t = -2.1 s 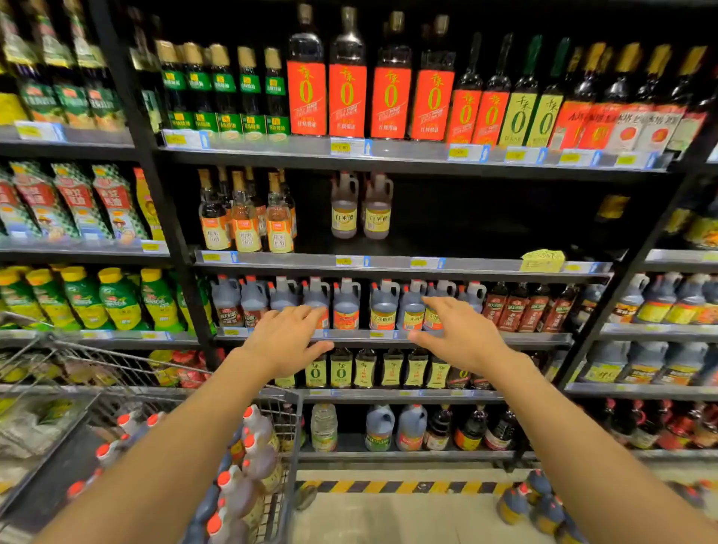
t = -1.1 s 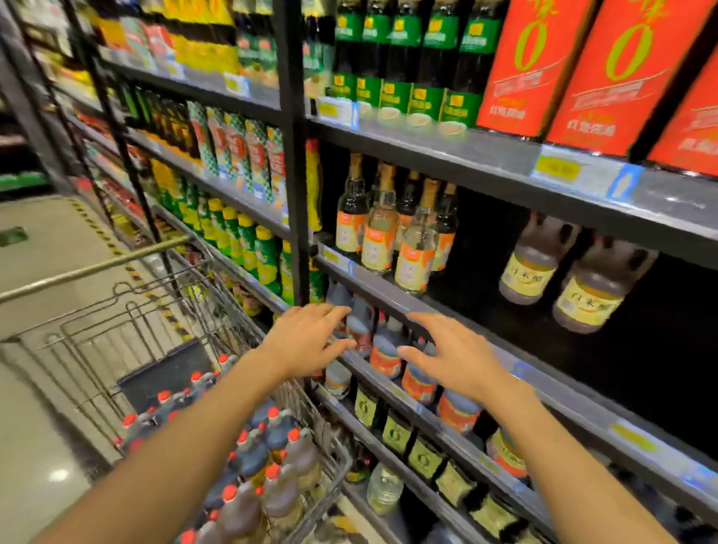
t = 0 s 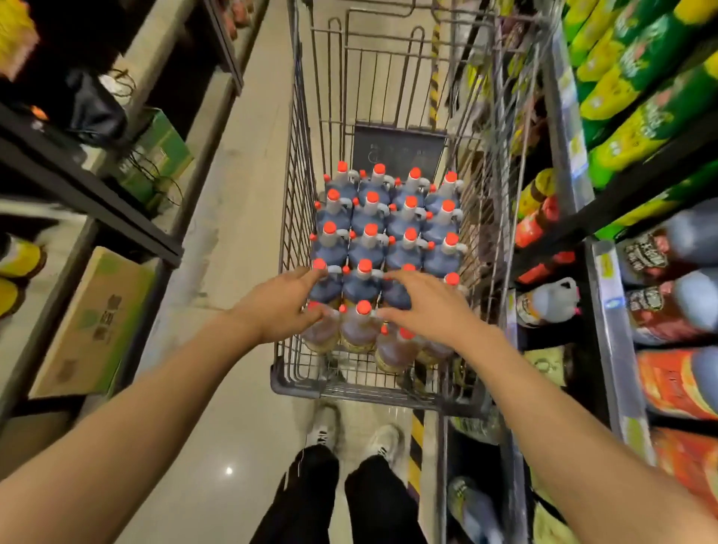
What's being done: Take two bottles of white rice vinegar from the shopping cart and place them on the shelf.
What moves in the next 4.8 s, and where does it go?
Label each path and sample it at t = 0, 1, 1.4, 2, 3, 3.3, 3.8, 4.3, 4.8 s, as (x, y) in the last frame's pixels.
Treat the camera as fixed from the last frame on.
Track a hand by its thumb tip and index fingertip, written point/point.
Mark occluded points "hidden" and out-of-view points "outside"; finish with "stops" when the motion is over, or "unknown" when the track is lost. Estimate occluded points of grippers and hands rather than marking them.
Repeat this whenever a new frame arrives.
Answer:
white rice vinegar jug with yellow label: (321, 330) (321, 326) (314, 305) (317, 147) hidden hidden hidden hidden hidden
white rice vinegar jug with yellow label: (359, 328) (357, 327) (362, 307) (568, 186) hidden hidden hidden hidden hidden
left hand: (331, 312)/(322, 271) (316, 312)/(317, 309) (319, 296)/(299, 289) outside unknown
right hand: (373, 308)/(383, 270) (359, 321)/(366, 314) (361, 303)/(378, 294) unknown

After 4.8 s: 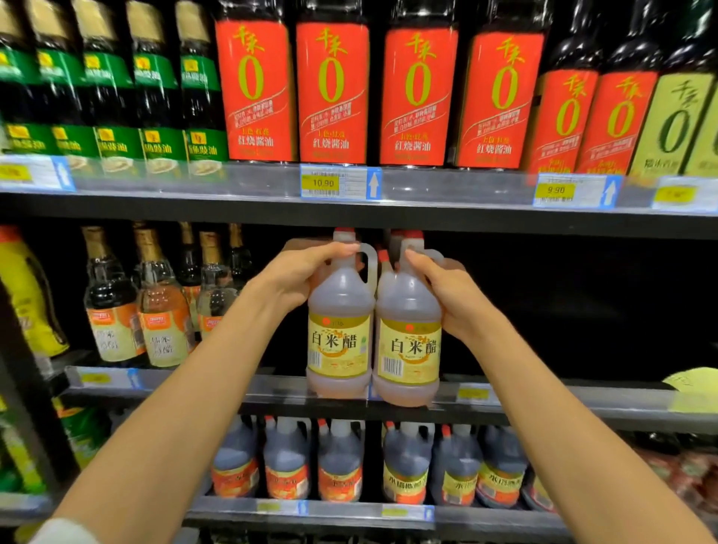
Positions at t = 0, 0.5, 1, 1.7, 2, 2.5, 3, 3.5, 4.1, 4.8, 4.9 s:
white rice vinegar jug with yellow label: (340, 323) (343, 312) (340, 318) (338, 317) (337, 316) (337, 312) (338, 298) (338, 295) (338, 297) (350, 296) (350, 296)
white rice vinegar jug with yellow label: (407, 329) (402, 316) (397, 323) (398, 320) (398, 319) (397, 317) (395, 301) (395, 298) (397, 301) (413, 298) (413, 298)
left hand: (359, 251)/(357, 253) (362, 261)/(358, 252) (353, 275)/(352, 266) (349, 296)/(348, 286) (346, 330)/(332, 302) (349, 328)/(338, 304) (349, 316)/(337, 299) (346, 312)/(335, 293) (338, 333)/(317, 307) (208, 482)/(182, 443) outside/(118, 521)
right hand: (404, 254)/(398, 262) (400, 255)/(396, 262) (390, 273)/(388, 280) (399, 276)/(392, 278) (395, 323)/(406, 305) (392, 327)/(401, 307) (389, 311)/(399, 295) (389, 309)/(399, 291) (397, 320)/(415, 306) (316, 445)/(315, 398) (283, 488)/(281, 433)

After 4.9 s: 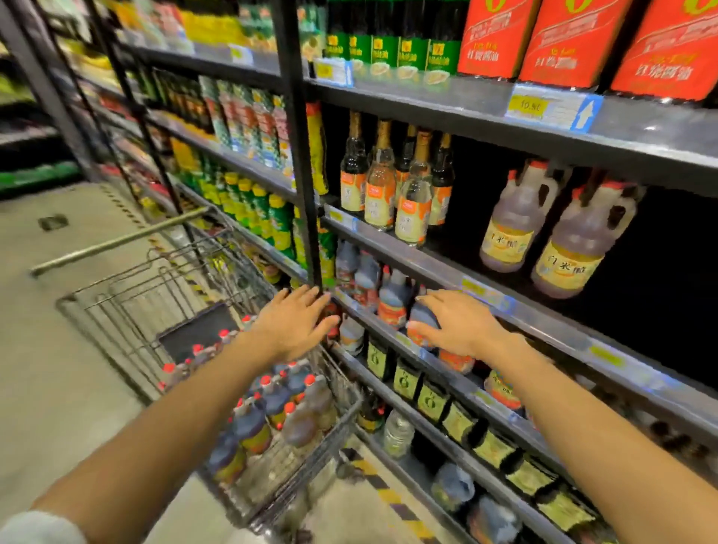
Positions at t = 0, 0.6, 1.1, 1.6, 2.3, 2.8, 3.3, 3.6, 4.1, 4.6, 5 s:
white rice vinegar jug with yellow label: (300, 426) (300, 426) (300, 426) (290, 428) (254, 453) (254, 461) (254, 456) (253, 450) (228, 385) (214, 301) (234, 255)
white rice vinegar jug with yellow label: (319, 400) (319, 400) (319, 400) (307, 407) (283, 428) (288, 430) (286, 431) (284, 421) (269, 357) (267, 278) (300, 242)
left hand: (337, 316)/(330, 290) (245, 371)/(233, 360) (287, 411)/(272, 405) (286, 430)/(278, 426) (253, 452)/(245, 439) (277, 464)/(241, 457) (277, 453)/(244, 454) (274, 448)/(246, 448) (247, 389)/(217, 380) (226, 286)/(199, 277) (244, 240)/(243, 229)
right hand: (406, 321)/(419, 296) (294, 362)/(302, 338) (307, 384)/(294, 371) (313, 395)/(299, 390) (282, 423)/(275, 414) (298, 439)/(281, 415) (292, 445)/(282, 423) (287, 434)/(279, 414) (270, 374)/(260, 347) (256, 271)/(249, 257) (285, 233)/(282, 216)

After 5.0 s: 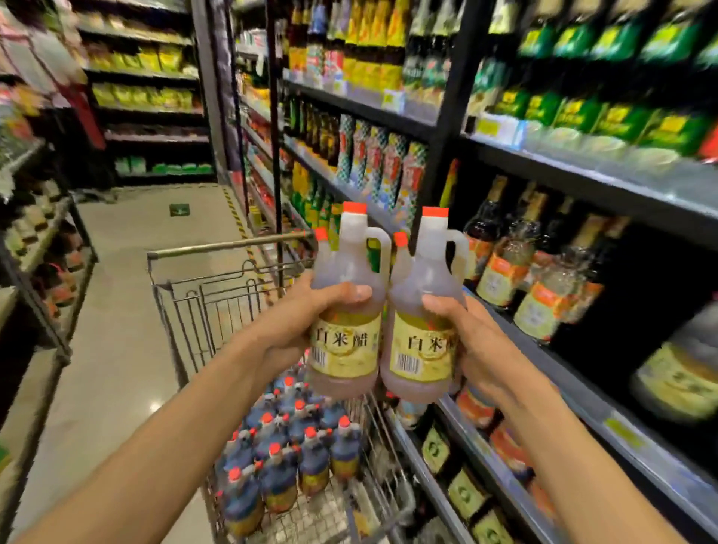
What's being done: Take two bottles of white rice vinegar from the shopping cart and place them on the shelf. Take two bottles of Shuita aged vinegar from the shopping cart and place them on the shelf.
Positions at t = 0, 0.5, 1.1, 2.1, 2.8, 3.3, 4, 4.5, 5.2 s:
white rice vinegar jug with yellow label: (346, 308) (523, 384) (709, 458) outside (699, 384) (698, 382) (698, 383) (699, 381) (706, 385)
white rice vinegar jug with yellow label: (423, 314) (657, 450) outside outside outside outside outside outside outside
left hand: (368, 301)/(361, 279) (570, 378)/(551, 342) outside outside outside/(697, 367) outside/(691, 349) (709, 405)/(685, 374) (710, 406)/(679, 378) (599, 395)/(579, 350)
right hand: (414, 303)/(410, 278) (659, 425)/(655, 384) outside outside outside outside outside outside outside

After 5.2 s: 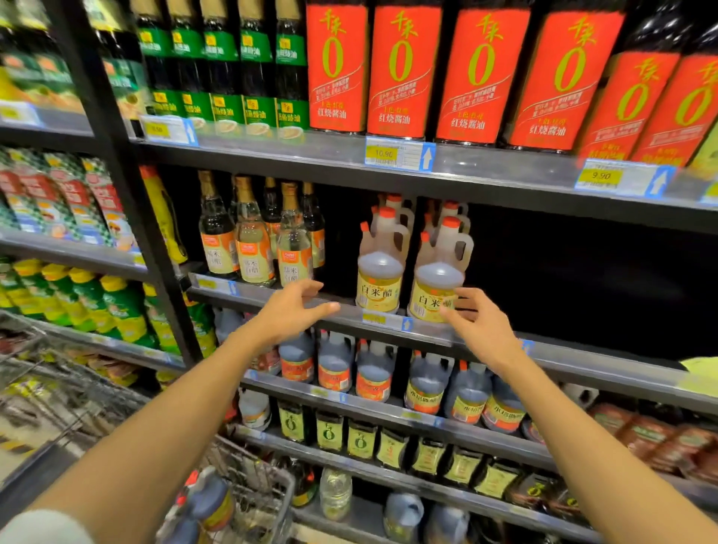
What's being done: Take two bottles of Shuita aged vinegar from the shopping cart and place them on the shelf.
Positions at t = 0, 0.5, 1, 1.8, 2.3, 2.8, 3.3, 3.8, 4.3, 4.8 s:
dark Shuita aged vinegar jug: hidden outside outside outside outside outside outside outside outside (88, 539)
dark Shuita aged vinegar jug: hidden outside outside outside outside outside outside outside outside (158, 467)
left hand: (339, 306)/(321, 284) (220, 463)/(193, 428) outside outside outside outside outside outside outside (93, 504)/(93, 498)
right hand: (437, 307)/(452, 288) (307, 436)/(301, 389) outside outside outside outside outside/(212, 533) outside outside/(191, 542) (129, 481)/(121, 467)

